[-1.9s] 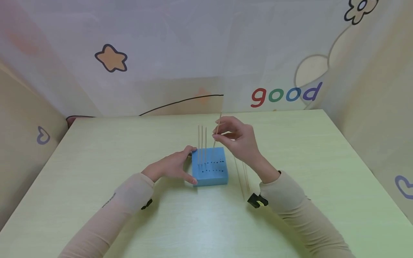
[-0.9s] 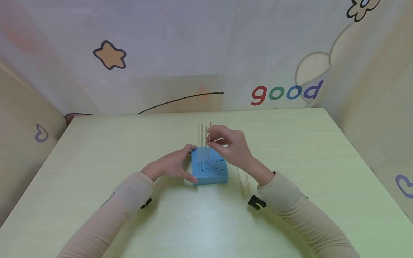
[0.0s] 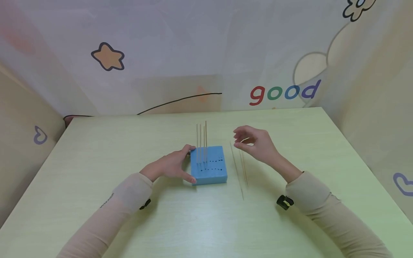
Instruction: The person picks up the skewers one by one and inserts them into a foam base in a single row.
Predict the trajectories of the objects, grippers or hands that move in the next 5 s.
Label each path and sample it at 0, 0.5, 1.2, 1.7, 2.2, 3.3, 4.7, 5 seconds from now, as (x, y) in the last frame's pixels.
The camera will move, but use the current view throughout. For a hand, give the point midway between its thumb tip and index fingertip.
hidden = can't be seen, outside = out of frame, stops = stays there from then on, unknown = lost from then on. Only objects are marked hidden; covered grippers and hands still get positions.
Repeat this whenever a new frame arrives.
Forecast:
wooden skewer: (244, 162) (244, 162) (244, 162) (241, 162) (242, 159) (253, 151) (233, 128) (225, 130)
right hand: (234, 138) (243, 142) (239, 143) (238, 143) (241, 141) (247, 124) (233, 114) (224, 116)

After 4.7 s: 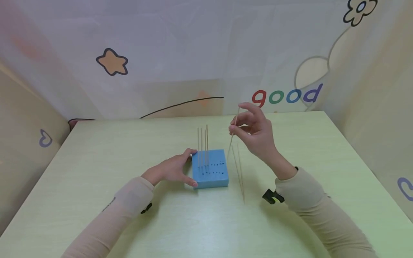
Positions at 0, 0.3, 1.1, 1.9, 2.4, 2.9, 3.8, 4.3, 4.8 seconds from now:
wooden skewer: (234, 132) (225, 134) (216, 141) (214, 145) stops
right hand: (234, 117) (225, 120) (216, 131) (213, 135) (212, 137) (212, 138) (231, 140) (240, 144) (237, 143)

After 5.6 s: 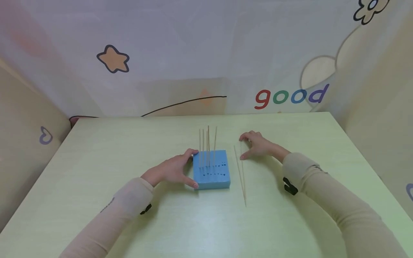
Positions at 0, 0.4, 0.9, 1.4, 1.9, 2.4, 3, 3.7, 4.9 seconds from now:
wooden skewer: (243, 170) (243, 168) (244, 167) (250, 163) (251, 156) (250, 145) (235, 144) (222, 143) (219, 146)
right hand: (239, 147) (241, 146) (245, 140) (248, 129) (250, 131) (249, 129) (239, 129) (225, 131) (220, 138)

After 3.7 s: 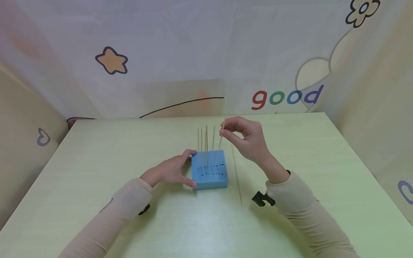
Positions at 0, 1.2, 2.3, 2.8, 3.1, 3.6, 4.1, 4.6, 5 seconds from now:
right hand: (223, 131) (218, 137) (217, 138) (221, 137) (227, 137) (233, 141) (235, 150) (234, 153) (233, 154)

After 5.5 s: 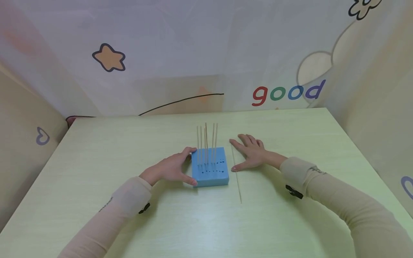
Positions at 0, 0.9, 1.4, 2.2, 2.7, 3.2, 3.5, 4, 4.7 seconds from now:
wooden skewer: (236, 172) (235, 172) (239, 167) (239, 154) (242, 146) (243, 141) (241, 137) (235, 137) (225, 139)
right hand: (232, 152) (231, 152) (235, 146) (236, 142) (238, 139) (239, 136) (238, 137) (231, 140) (222, 142)

